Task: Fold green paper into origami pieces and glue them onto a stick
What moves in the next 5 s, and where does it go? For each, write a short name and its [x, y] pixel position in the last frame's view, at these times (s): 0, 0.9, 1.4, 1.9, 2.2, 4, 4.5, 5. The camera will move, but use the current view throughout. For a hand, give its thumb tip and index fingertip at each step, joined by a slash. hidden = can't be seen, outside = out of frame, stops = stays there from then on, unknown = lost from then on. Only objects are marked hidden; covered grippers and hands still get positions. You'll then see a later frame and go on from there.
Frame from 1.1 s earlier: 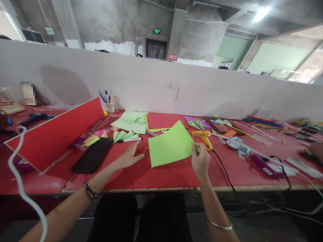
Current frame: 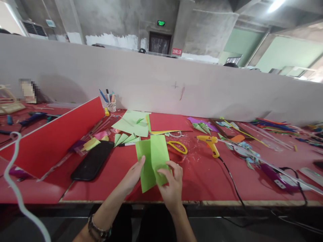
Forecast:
bright green paper sheet: [153, 161] [136, 172] [138, 171] [142, 175] [144, 177] [140, 177] [142, 173] [150, 165]
left hand: [145, 156]/[151, 158] [131, 165]/[135, 168] [133, 164]/[135, 168] unknown
right hand: [162, 175]/[158, 172] [183, 179]/[186, 171] [184, 179]/[186, 171] [184, 179]/[186, 170] [184, 179]/[186, 170] [183, 184]/[184, 172] [147, 163]/[145, 158] [155, 156]/[155, 153]

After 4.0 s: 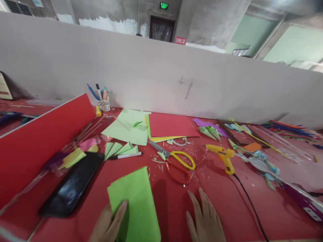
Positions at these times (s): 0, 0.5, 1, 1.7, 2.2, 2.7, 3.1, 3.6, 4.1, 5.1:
bright green paper sheet: [135, 205] [138, 210] [150, 189] [149, 193] [151, 178] [153, 178] [152, 181] [153, 178] [153, 176] [152, 179]
left hand: [123, 206]/[132, 199] [117, 212]/[125, 203] [61, 197]/[56, 178] [68, 190]/[70, 172] [150, 159]/[153, 158] [151, 165]/[154, 166] [149, 164]/[152, 166] [151, 169]/[156, 169] [152, 168]/[155, 168] [151, 169]/[153, 172]
right hand: [190, 211]/[191, 194] [144, 196]/[142, 183] [155, 177]/[154, 170] [154, 178]/[153, 171] [156, 166]/[153, 159] [155, 170]/[154, 163] [160, 161]/[156, 161] [160, 161]/[157, 159] [162, 159]/[159, 162] [167, 155]/[162, 160]

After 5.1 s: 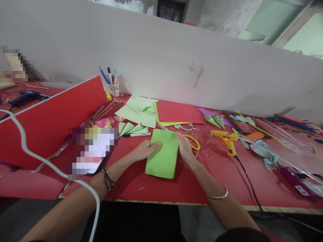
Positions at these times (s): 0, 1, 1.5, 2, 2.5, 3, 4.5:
bright green paper sheet: [163, 153] [162, 147] [163, 144] [163, 141] [161, 137] [160, 133] [165, 132]
left hand: [162, 144]/[163, 149] [161, 143]/[162, 144] [163, 146]/[162, 151] [162, 145]/[161, 151] [160, 141]/[159, 147] [159, 139]/[158, 142] [163, 165]/[170, 164]
right hand: [177, 133]/[171, 139] [173, 136]/[167, 143] [172, 136]/[165, 141] [171, 136]/[164, 141] [170, 138]/[166, 148] unknown

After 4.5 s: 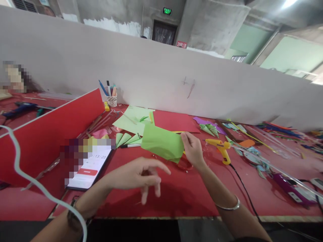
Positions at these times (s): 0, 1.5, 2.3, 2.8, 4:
bright green paper sheet: [162, 143] [162, 172] [151, 177] [156, 179] [156, 189]
left hand: [160, 177]/[168, 175] [151, 159]/[144, 166] [144, 159]/[134, 168] [148, 163]/[145, 168] [150, 166]/[142, 179]
right hand: [180, 136]/[182, 145] [180, 152]/[179, 159] [182, 154]/[180, 159] [155, 163]/[159, 165] [154, 168]/[156, 172]

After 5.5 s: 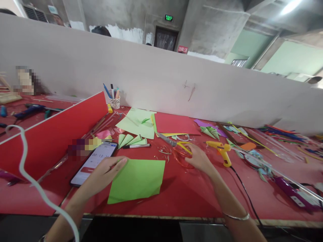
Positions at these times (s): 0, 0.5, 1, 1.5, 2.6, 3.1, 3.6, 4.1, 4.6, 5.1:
bright green paper sheet: [137, 179] [146, 181] [160, 179] [141, 172] [155, 176] [152, 169] [148, 169] [157, 183] [160, 186] [164, 174]
yellow and red handled scissors: [178, 145] [176, 132] [180, 134] stops
left hand: [128, 159]/[123, 171] [140, 157]/[131, 166] [156, 157]/[149, 165] [138, 155]/[127, 165] [153, 183]/[154, 146] [141, 163]/[136, 135] unknown
right hand: [188, 157]/[183, 146] [179, 136]/[179, 134] [161, 159]/[160, 165] [179, 157]/[178, 161] [154, 164]/[155, 169] [158, 159]/[158, 163] [152, 162]/[153, 156] [151, 160]/[155, 155] [149, 167]/[148, 158] [175, 153]/[173, 155]

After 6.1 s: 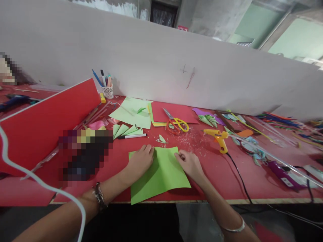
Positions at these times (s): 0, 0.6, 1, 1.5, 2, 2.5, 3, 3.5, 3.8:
bright green paper sheet: [158, 173] [158, 174] [157, 174] [158, 173] [158, 174] [160, 174] [146, 174] [146, 172] [144, 171]
bright green paper half sheet: hidden hidden hidden hidden hidden hidden [188, 172] [184, 142] [174, 148]
left hand: [151, 156]/[153, 149] [149, 156]/[154, 151] [153, 164]/[155, 154] [154, 168]/[156, 156] [156, 171]/[158, 157] [157, 173]/[160, 159] [157, 173]/[161, 159] [147, 213]/[164, 185] [133, 184]/[150, 179]
right hand: [176, 154]/[182, 161] [176, 158]/[179, 165] [176, 161]/[180, 165] [178, 166]/[185, 174] [183, 167]/[187, 175] [185, 176]/[188, 183] [197, 176]/[199, 182] [192, 148]/[190, 145] [185, 149]/[184, 137]

